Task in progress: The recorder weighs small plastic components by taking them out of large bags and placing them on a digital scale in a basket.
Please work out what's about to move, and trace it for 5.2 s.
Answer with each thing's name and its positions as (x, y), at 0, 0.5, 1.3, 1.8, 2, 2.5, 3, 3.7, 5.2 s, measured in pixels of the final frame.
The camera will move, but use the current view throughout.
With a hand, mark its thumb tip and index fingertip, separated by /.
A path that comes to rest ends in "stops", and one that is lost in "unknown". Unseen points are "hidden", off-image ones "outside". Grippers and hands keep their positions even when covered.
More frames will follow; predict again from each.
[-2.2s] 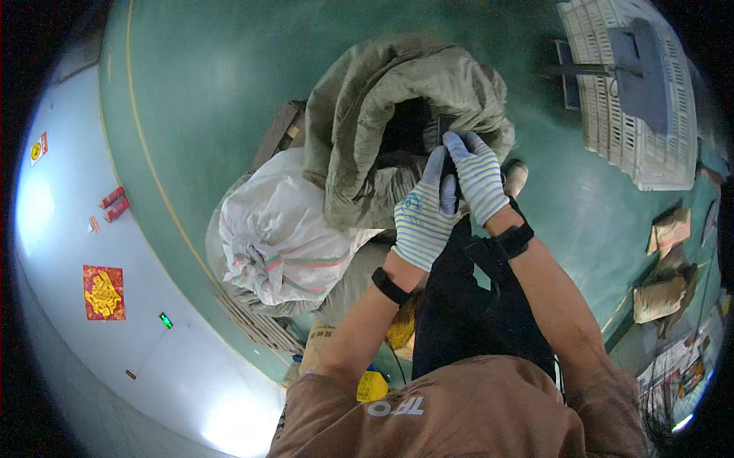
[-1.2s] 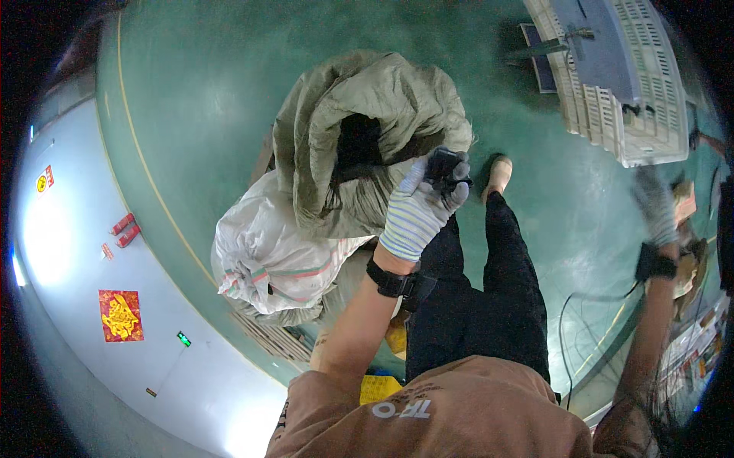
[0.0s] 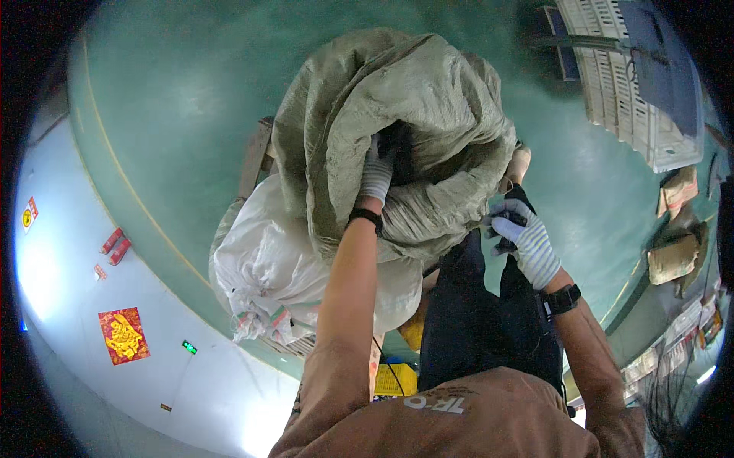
handful of black plastic parts: (505, 229) (453, 223) hidden hidden hidden hidden hidden hidden hidden
handful of black plastic parts: hidden (376, 211) (431, 241) (474, 224) (496, 215) (597, 227) hidden hidden hidden
small black plastic part: hidden hidden hidden hidden hidden hidden (526, 125) (526, 125) (450, 223)
left hand: (388, 142)/(381, 130) (364, 177)/(371, 180) (411, 216)/(422, 213) (441, 203)/(455, 196) (461, 197)/(471, 196) (505, 174)/(515, 176) (474, 200)/(482, 205) (494, 253)/(501, 260) (423, 218)/(425, 197)
right hand: (499, 217)/(495, 208) (440, 224)/(429, 199) (451, 253)/(426, 205) (470, 215)/(468, 196) (503, 201)/(489, 182) (621, 203)/(606, 184) (707, 150)/(699, 155) (523, 140)/(535, 134) (452, 199)/(442, 190)

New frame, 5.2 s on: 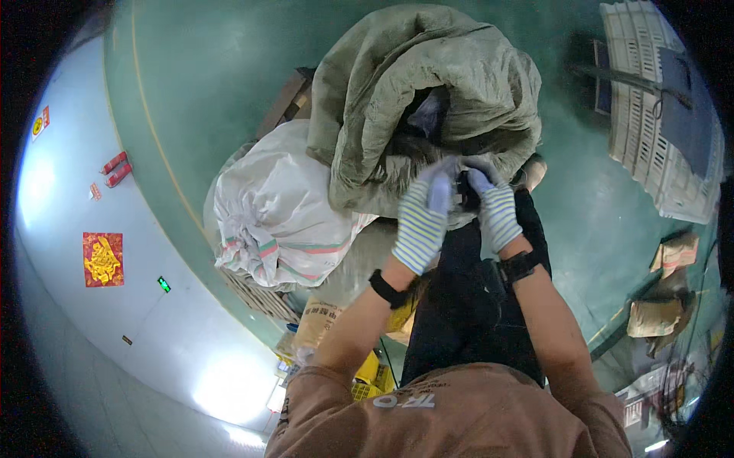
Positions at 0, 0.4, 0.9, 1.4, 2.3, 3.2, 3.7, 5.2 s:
handful of black plastic parts: hidden hidden (387, 166) (447, 195) (465, 209) (566, 211) (685, 216) hidden
handful of black plastic parts: hidden hidden hidden hidden hidden (499, 257) (552, 250) (498, 234)
left hand: (443, 176)/(448, 161) (435, 126)/(439, 113) (390, 137)/(383, 124) (435, 180)/(440, 163) (445, 211)/(461, 159) (518, 234)/(531, 173) (573, 240)/(564, 195) (432, 114)/(432, 95)
right hand: (472, 172)/(463, 162) (503, 231)/(499, 228) (478, 196)/(474, 178) (479, 204)/(452, 160) (474, 198)/(459, 190) (584, 196)/(553, 185) (692, 222)/(690, 201) (517, 251)/(475, 212)

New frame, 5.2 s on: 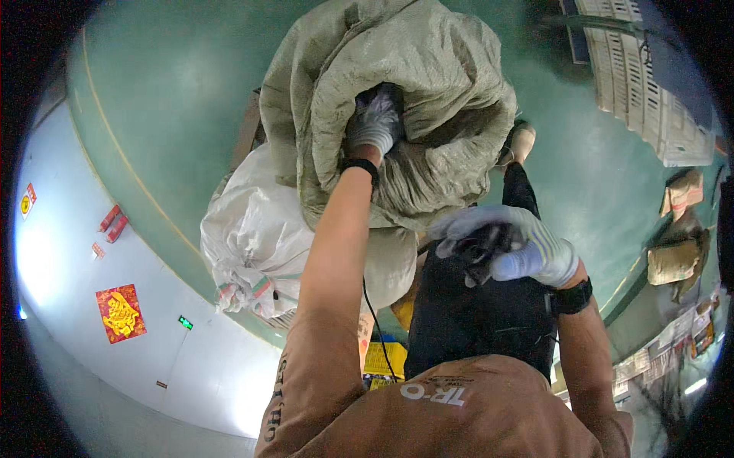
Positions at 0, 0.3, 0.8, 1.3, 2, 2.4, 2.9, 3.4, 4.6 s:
handful of black plastic parts: (482, 247) (480, 239) (480, 225) (495, 239) (549, 253) (570, 264) (593, 261) (652, 290) hidden
handful of black plastic parts: hidden hidden (359, 162) (409, 220) (445, 242) (496, 252) (530, 239) (628, 301) (614, 262)
left hand: (397, 107)/(393, 86) (381, 139)/(369, 119) (365, 167)/(349, 141) (410, 215)/(432, 205) (460, 237)/(470, 233) (518, 254)/(514, 243) (549, 256)/(538, 231) (643, 316)/(635, 272) (617, 271)/(599, 255)
right hand: (504, 269)/(454, 222) (476, 240)/(456, 226) (470, 221)/(458, 194) (489, 239)/(473, 194) (558, 245)/(529, 218) (603, 251)/(560, 222) (643, 239)/(599, 220) (683, 269)/(657, 256) (645, 273)/(615, 225)

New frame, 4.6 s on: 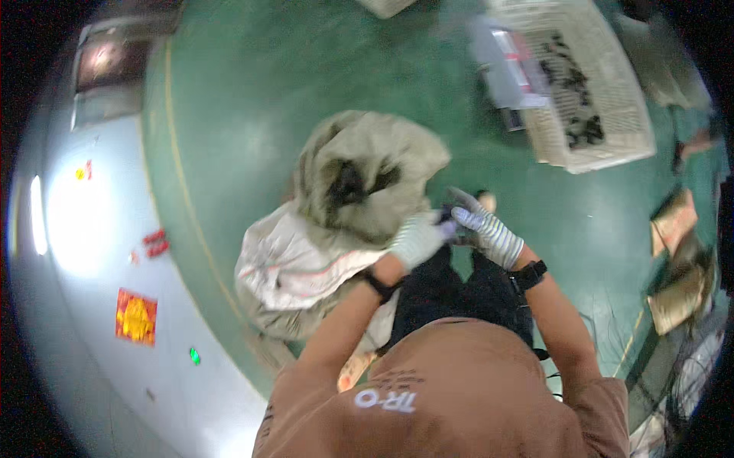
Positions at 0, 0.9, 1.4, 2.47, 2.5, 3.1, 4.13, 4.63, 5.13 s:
handful of black plastic parts: hidden hidden (347, 197) (338, 212) (338, 211) (333, 205) (365, 194) (580, 153) hidden
left hand: (456, 225)/(448, 223) (372, 180)/(370, 170) (347, 187)/(338, 182) (328, 210)/(334, 199) (327, 211)/(333, 200) (311, 208)/(315, 199) (312, 206)/(319, 189) (349, 194)/(353, 188) (364, 198)/(360, 188)
right hand: (466, 213)/(450, 200) (440, 257)/(442, 258) (395, 228)/(398, 220) (343, 205)/(335, 193) (342, 206)/(334, 193) (349, 185)/(334, 183) (381, 177)/(358, 175) (574, 169)/(576, 151) (553, 241)/(543, 236)

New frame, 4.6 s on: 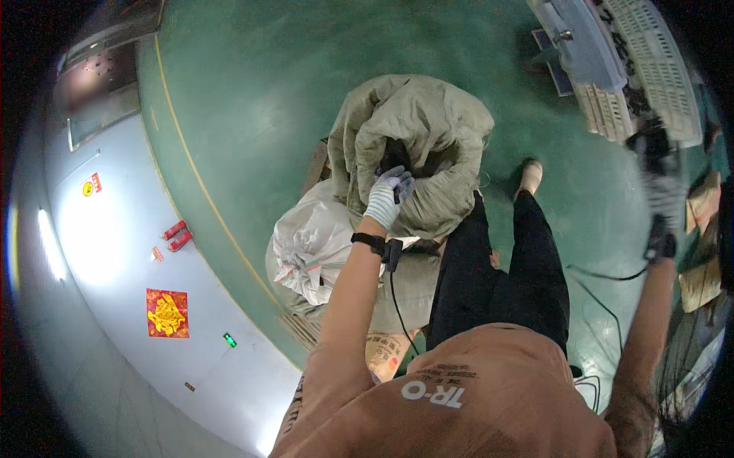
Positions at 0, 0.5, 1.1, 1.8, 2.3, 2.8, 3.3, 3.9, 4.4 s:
handful of black plastic parts: hidden hidden hidden (388, 204) (381, 207) (383, 198) (381, 189) (383, 188) (505, 198)
left hand: (398, 176)/(401, 167) (405, 172)/(398, 160) (414, 179)/(407, 171) (382, 201)/(384, 194) (371, 219)/(375, 207) (370, 216)/(371, 204) (371, 212)/(369, 201) (373, 212)/(366, 192) (408, 210)/(405, 182)
right hand: (647, 161)/(649, 141) (620, 233)/(608, 224) (549, 214)/(537, 214) (390, 171)/(374, 179) (399, 183)/(379, 185) (402, 172)/(381, 175) (397, 176)/(378, 171) (400, 174)/(382, 175) (528, 179)/(499, 172)

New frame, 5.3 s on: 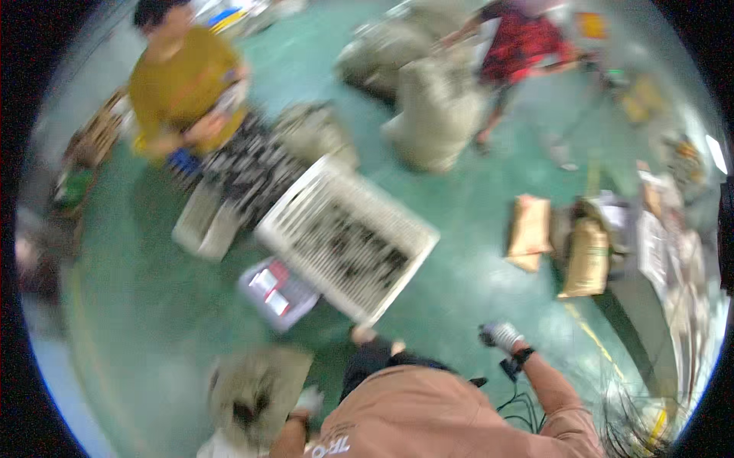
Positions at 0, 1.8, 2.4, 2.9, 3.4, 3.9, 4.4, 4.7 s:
handful of black plastic parts: (487, 335) (311, 265) (297, 273) (299, 276) (302, 276) (300, 274) (297, 277) (302, 283)
left hand: (326, 396)/(320, 388) (416, 326)/(413, 329) stops
right hand: (482, 333)/(480, 335) (299, 256)/(299, 263) (288, 265)/(286, 270) (289, 264)/(288, 274) (292, 263)/(290, 273) (291, 261)/(288, 270) (286, 269)/(283, 274) (290, 279)/(285, 282)

